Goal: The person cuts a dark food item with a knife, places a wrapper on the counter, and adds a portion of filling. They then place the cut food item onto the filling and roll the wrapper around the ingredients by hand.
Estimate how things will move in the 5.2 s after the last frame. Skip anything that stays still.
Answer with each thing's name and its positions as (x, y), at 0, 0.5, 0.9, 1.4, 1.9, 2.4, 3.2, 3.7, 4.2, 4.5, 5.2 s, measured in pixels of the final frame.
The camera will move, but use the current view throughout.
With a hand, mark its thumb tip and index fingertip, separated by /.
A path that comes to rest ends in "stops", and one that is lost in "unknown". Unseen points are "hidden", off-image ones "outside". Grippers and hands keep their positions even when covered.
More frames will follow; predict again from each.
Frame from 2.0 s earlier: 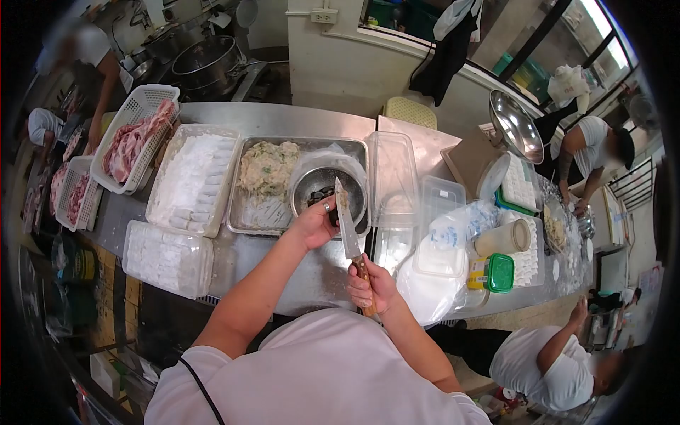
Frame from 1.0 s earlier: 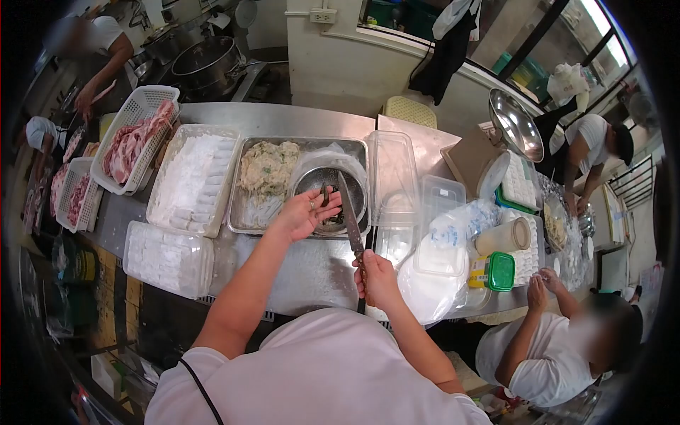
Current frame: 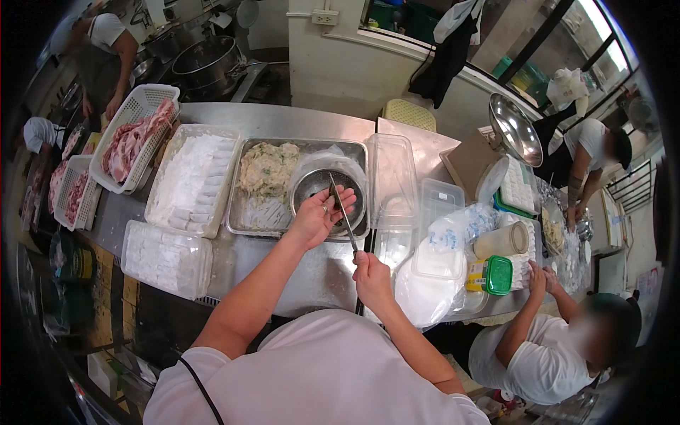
wooden-handled kitchen knife: (351, 233) (351, 233) (353, 234) (350, 240) (350, 245) (371, 243) (334, 234) (334, 232) (330, 223) (326, 241) (338, 247)
dark food piece: (336, 199) (336, 200) (335, 202) (331, 208) (332, 214) hidden hidden hidden hidden hidden hidden
left hand: (332, 193)/(341, 189) (332, 191)/(343, 189) (330, 196)/(340, 192) (325, 192)/(335, 192) (333, 199)/(340, 198) (330, 203)/(326, 194) (278, 181)/(322, 190) (272, 180)/(325, 189) (274, 183)/(329, 198) (286, 193)/(333, 197) (325, 198)/(336, 196)
right hand: (361, 251)/(357, 264) (360, 252)/(357, 264) (358, 252)/(365, 263) (368, 249)/(351, 269) (365, 257)/(355, 275) (385, 252)/(368, 270) (341, 245)/(335, 259) (343, 241)/(339, 254) (342, 238)/(336, 250) (348, 247)/(329, 267) (362, 265)/(335, 282)

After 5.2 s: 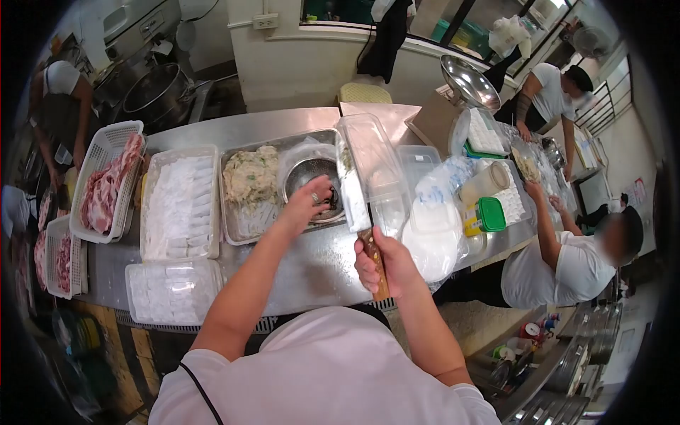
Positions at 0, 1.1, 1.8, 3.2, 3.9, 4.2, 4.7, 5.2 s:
wooden-handled kitchen knife: (358, 212) (360, 226) (388, 245) (233, 256) (225, 260) stops
left hand: (321, 181)/(327, 179) (307, 175)/(306, 171) (333, 231)/(322, 218) (208, 290)/(218, 288) (258, 270)/(258, 260) (301, 270)/(296, 257) (315, 248)/(310, 240) (336, 276)/(333, 267)
right hand: (378, 227)/(360, 249) (365, 248)/(376, 246) (392, 275)/(395, 266) (232, 261)/(234, 258) (322, 284)/(323, 276) (378, 279)/(379, 275) (405, 278)/(406, 272) (426, 277)/(429, 271)

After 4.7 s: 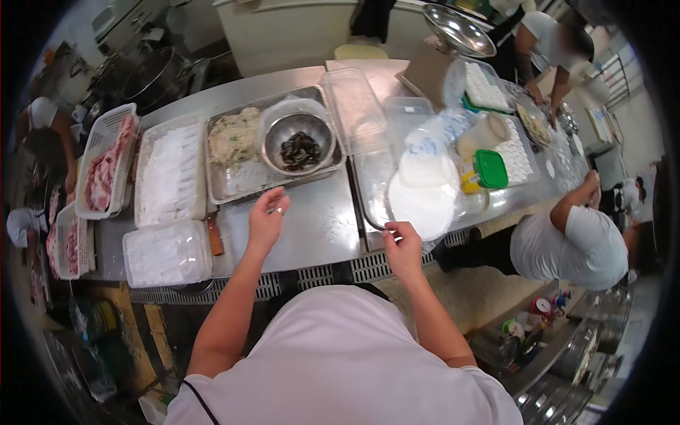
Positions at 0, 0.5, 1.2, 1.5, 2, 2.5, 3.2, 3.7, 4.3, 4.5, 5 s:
round translucent wrapper: hidden (422, 203) (423, 199) (424, 199) (420, 197) (422, 196) (418, 204) (402, 214) (298, 239) (287, 242) (282, 232)
left hand: (288, 200)/(284, 193) (312, 230)/(311, 221) (301, 236)/(300, 227) (298, 236)/(297, 227) (309, 234)/(307, 224) (393, 238)/(398, 214) (396, 228)/(398, 211) (368, 220)/(370, 204) (276, 250)/(278, 241) (255, 247)/(254, 240) (258, 257)/(257, 240)
right hand: (387, 233)/(388, 227) (416, 234)/(419, 228) (411, 230)/(413, 220) (412, 229)/(414, 229) (406, 221)/(408, 222) (404, 223)/(409, 225) (414, 215)/(418, 215) (388, 242)/(390, 232) (294, 257)/(291, 252) (285, 265)/(277, 242) (295, 248)/(288, 238)

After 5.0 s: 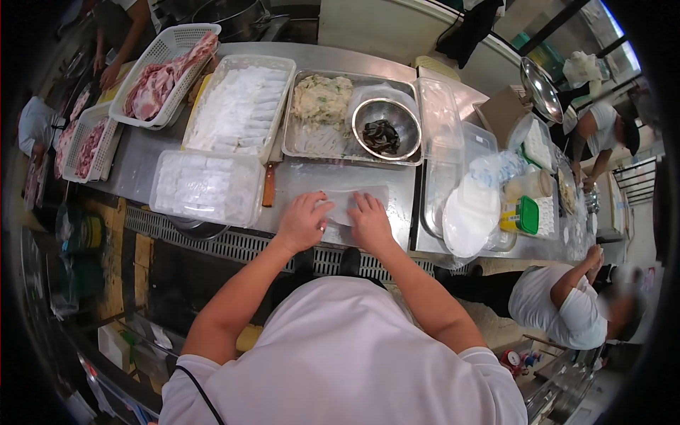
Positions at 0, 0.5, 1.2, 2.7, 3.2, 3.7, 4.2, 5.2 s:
round translucent wrapper: (351, 205) (353, 204) (361, 192) (366, 193) (360, 193) (353, 200) (353, 198) (342, 202)
left hand: (321, 221)/(330, 204) (327, 220)/(330, 214) (247, 112)/(245, 103) (344, 223)/(347, 215) (334, 220)/(340, 215) (330, 229)/(333, 223) (333, 218)/(328, 213) (330, 236)/(332, 228)
right hand: (356, 225)/(353, 214) (369, 226)/(366, 219) (367, 223)/(365, 213) (375, 225)/(374, 219) (377, 226)/(376, 220) (370, 234)/(371, 230) (370, 222)/(380, 225) (346, 245)/(350, 226)

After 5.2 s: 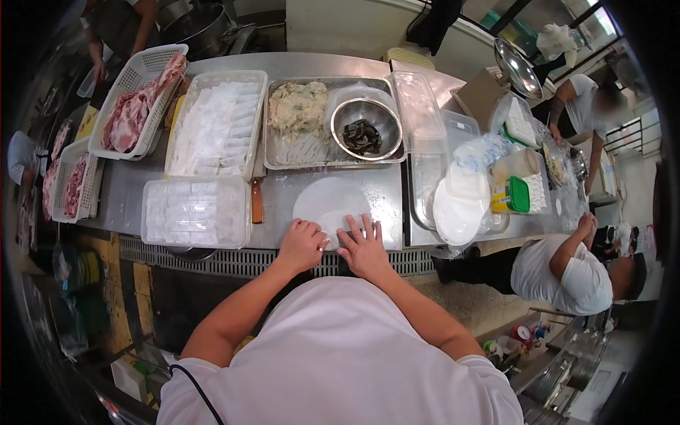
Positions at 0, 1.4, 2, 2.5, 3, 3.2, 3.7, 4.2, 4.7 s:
portion of pale minced filling: hidden hidden hidden (285, 160) (325, 214) (327, 221) (330, 220) stops
left hand: (324, 244)/(324, 236) (318, 230)/(316, 218) (315, 230)/(313, 220) (316, 230)/(315, 220) (316, 232)/(315, 222) (316, 231)/(314, 222) (314, 231)/(314, 221) stops
right hand: (341, 251)/(342, 232) (297, 142)/(297, 137) (296, 152)/(297, 151) (285, 159)/(285, 160) (334, 213)/(328, 213) (334, 221)/(329, 220) (344, 220)/(342, 214) (361, 183)/(361, 176) (368, 120)/(367, 114)

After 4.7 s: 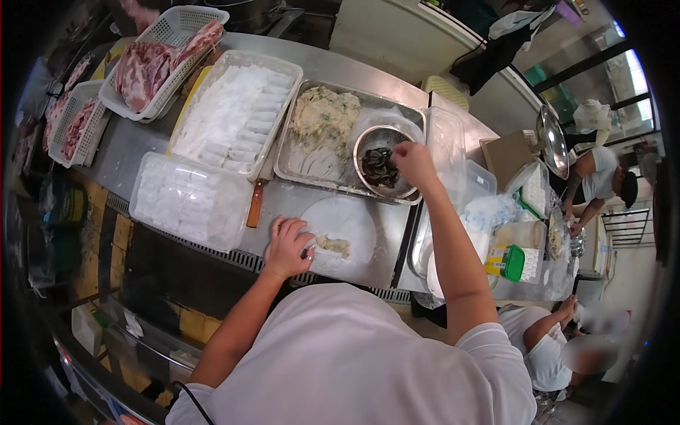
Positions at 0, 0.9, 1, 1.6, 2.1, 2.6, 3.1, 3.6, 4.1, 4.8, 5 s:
small dark food slice: hidden hidden hidden (369, 154) (334, 243) stops
small pinch of pale filling: hidden hidden hidden hidden hidden hidden hidden hidden (341, 217) (332, 242) (332, 242)
left hand: (310, 250)/(311, 238) (310, 249)/(311, 237) (310, 249)/(311, 237) (311, 248)/(312, 236) (310, 250)/(311, 237) (307, 236)/(301, 219) (306, 232)/(299, 217) (301, 241)/(299, 224) (304, 242)/(302, 224) (306, 230)/(300, 217) (310, 229)/(304, 219)
right hand: (394, 155)/(395, 148) (384, 162)/(386, 155) (389, 164)/(388, 158) (375, 156)/(378, 153) (339, 246)/(339, 243) (373, 247)/(380, 241) (334, 194)/(337, 183) (302, 157)/(302, 155) (341, 215)/(339, 218) (370, 245)/(375, 242) (366, 248)/(371, 250)

